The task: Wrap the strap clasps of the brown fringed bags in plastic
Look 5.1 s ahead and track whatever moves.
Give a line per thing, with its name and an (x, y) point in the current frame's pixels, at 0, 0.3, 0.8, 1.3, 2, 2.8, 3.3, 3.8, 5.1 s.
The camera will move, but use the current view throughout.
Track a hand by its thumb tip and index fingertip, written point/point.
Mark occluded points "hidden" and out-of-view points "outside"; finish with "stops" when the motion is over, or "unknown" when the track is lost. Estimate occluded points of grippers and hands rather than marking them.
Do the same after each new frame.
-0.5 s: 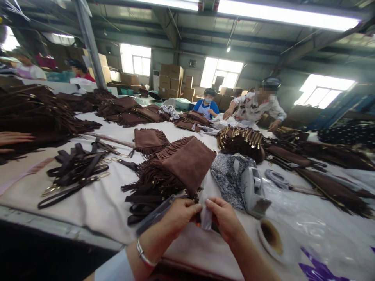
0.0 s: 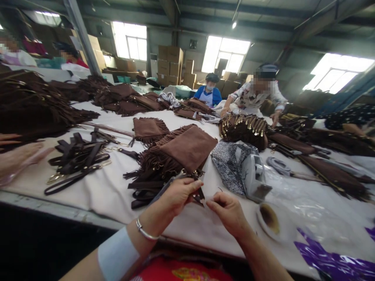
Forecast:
small clear plastic wrap: (204, 202) (204, 203) (205, 203) (204, 202) (200, 197) (192, 193) (195, 193) (195, 189) (192, 186)
left hand: (204, 182)/(201, 189) (203, 182)/(200, 189) (202, 182)/(201, 189) (202, 183)/(201, 189) (202, 184)/(202, 189) (192, 192)/(193, 198) (191, 185)/(194, 190) (196, 178)/(198, 184) (195, 187)/(195, 196)
right hand: (208, 203)/(212, 210) (208, 206)/(212, 213) (207, 206)/(210, 212) (206, 205)/(209, 212) (203, 198)/(201, 203) (195, 190)/(195, 196) (199, 186)/(199, 196) (197, 184)/(196, 192) (200, 190)/(195, 189)

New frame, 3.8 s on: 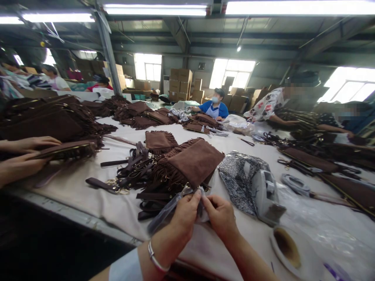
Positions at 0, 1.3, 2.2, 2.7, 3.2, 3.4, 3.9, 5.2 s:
left hand: (202, 190)/(204, 198) (201, 200)/(201, 210) (193, 204)/(195, 207) (199, 201)/(196, 213) (202, 205)/(200, 217) (200, 205)/(199, 219) (202, 204)/(202, 215) (201, 204)/(201, 217)
right hand: (202, 198)/(202, 206) (206, 204)/(200, 203) (202, 200)/(199, 205) (202, 203)/(202, 208) (208, 214)/(201, 209) (232, 210)/(226, 202) (285, 197)/(284, 203) (268, 218)/(268, 222)

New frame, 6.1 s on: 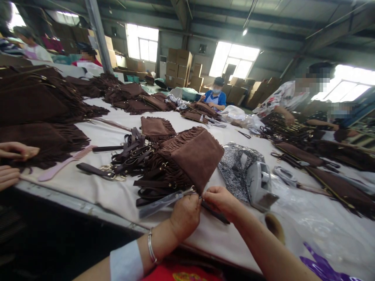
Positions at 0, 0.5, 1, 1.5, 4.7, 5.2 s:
brown fringed bag: (196, 155) (196, 155) (197, 155) (196, 156) (187, 112) (187, 112)
brown bag strap with gold clasp: hidden hidden hidden hidden (178, 181) (194, 185)
left hand: (198, 201)/(200, 205) (200, 198)/(202, 206) (201, 201)/(199, 207) (208, 203)/(205, 215) (183, 167)/(180, 176) (195, 176)/(196, 179)
right hand: (201, 194)/(210, 202) (208, 204)/(209, 209) (205, 202)/(201, 202) (207, 201)/(205, 209) unknown

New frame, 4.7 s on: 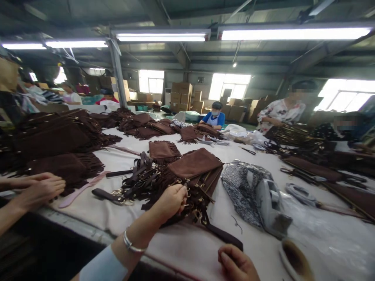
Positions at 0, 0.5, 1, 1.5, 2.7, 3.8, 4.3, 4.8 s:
brown bag strap with gold clasp: (183, 201) (199, 205) (206, 201) hidden (192, 229) (198, 233) (195, 220) (191, 224)
long clear plastic sleeve: hidden hidden hidden hidden hidden (213, 265) (204, 251) (205, 250)
left hand: (187, 187)/(185, 196) (199, 196)/(201, 199) (209, 193)/(208, 196) (214, 212)/(214, 215) (172, 207)/(169, 197) (214, 224)/(213, 228) (210, 226)/(208, 219) (201, 220)/(202, 224)

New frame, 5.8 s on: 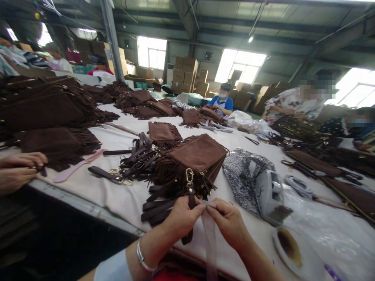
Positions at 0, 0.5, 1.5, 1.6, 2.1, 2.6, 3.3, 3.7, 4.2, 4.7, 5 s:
brown bag strap with gold clasp: (191, 212) (192, 224) (197, 201) (198, 201) (199, 202) (208, 209) (203, 215) (202, 214) (203, 216) (199, 220) (199, 220)
long clear plastic sleeve: (210, 238) (217, 250) (217, 258) (218, 258) (217, 257) (225, 264) (215, 244) (212, 241) (213, 239) (203, 237) (203, 238)
left hand: (207, 205)/(203, 212) (196, 260)/(200, 252) (209, 216)/(207, 214) (209, 215)/(208, 213) (209, 218)/(209, 218) (202, 196)/(207, 202) (196, 180)/(197, 182) (194, 181)/(195, 185) (198, 185)/(198, 193) (191, 186)/(193, 190) (190, 192)/(191, 193)
right hand: (209, 207)/(209, 218) (210, 217)/(219, 229) (210, 225)/(210, 234) (209, 225)/(210, 234) (209, 227)/(209, 234) (212, 232)/(214, 239) (203, 198)/(206, 214) (199, 186)/(202, 203) (198, 182)/(200, 197) (197, 219)/(202, 230) (198, 217)/(203, 229)

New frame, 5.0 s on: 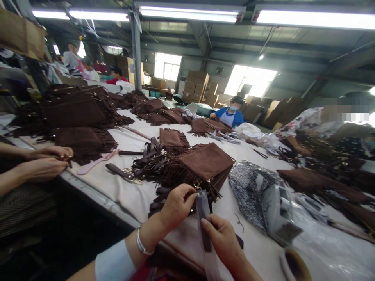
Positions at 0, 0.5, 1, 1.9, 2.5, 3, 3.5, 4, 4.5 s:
brown bag strap with gold clasp: (204, 221) (198, 214) (198, 214) (196, 218) (175, 230) (181, 204) (168, 237) (174, 238) (194, 203)
long clear plastic sleeve: (207, 240) (199, 228) (198, 225) (196, 228) (175, 233) (189, 191) (166, 240) (172, 242) (197, 191)
left hand: (196, 194)/(197, 196) (191, 181)/(194, 182) (192, 181)/(194, 182) (193, 187)/(194, 196) (195, 188)/(193, 195) (191, 195)/(192, 200) (193, 194)/(191, 203) (197, 195)/(195, 204) (202, 196)/(197, 203)
right hand: (203, 220)/(207, 232) (196, 227)/(195, 222) (193, 241)/(191, 238) (191, 233)/(189, 241) (200, 196)/(193, 190) (192, 192)/(191, 192) (191, 194)/(196, 200) (226, 203)/(221, 195) (300, 212)/(297, 218)

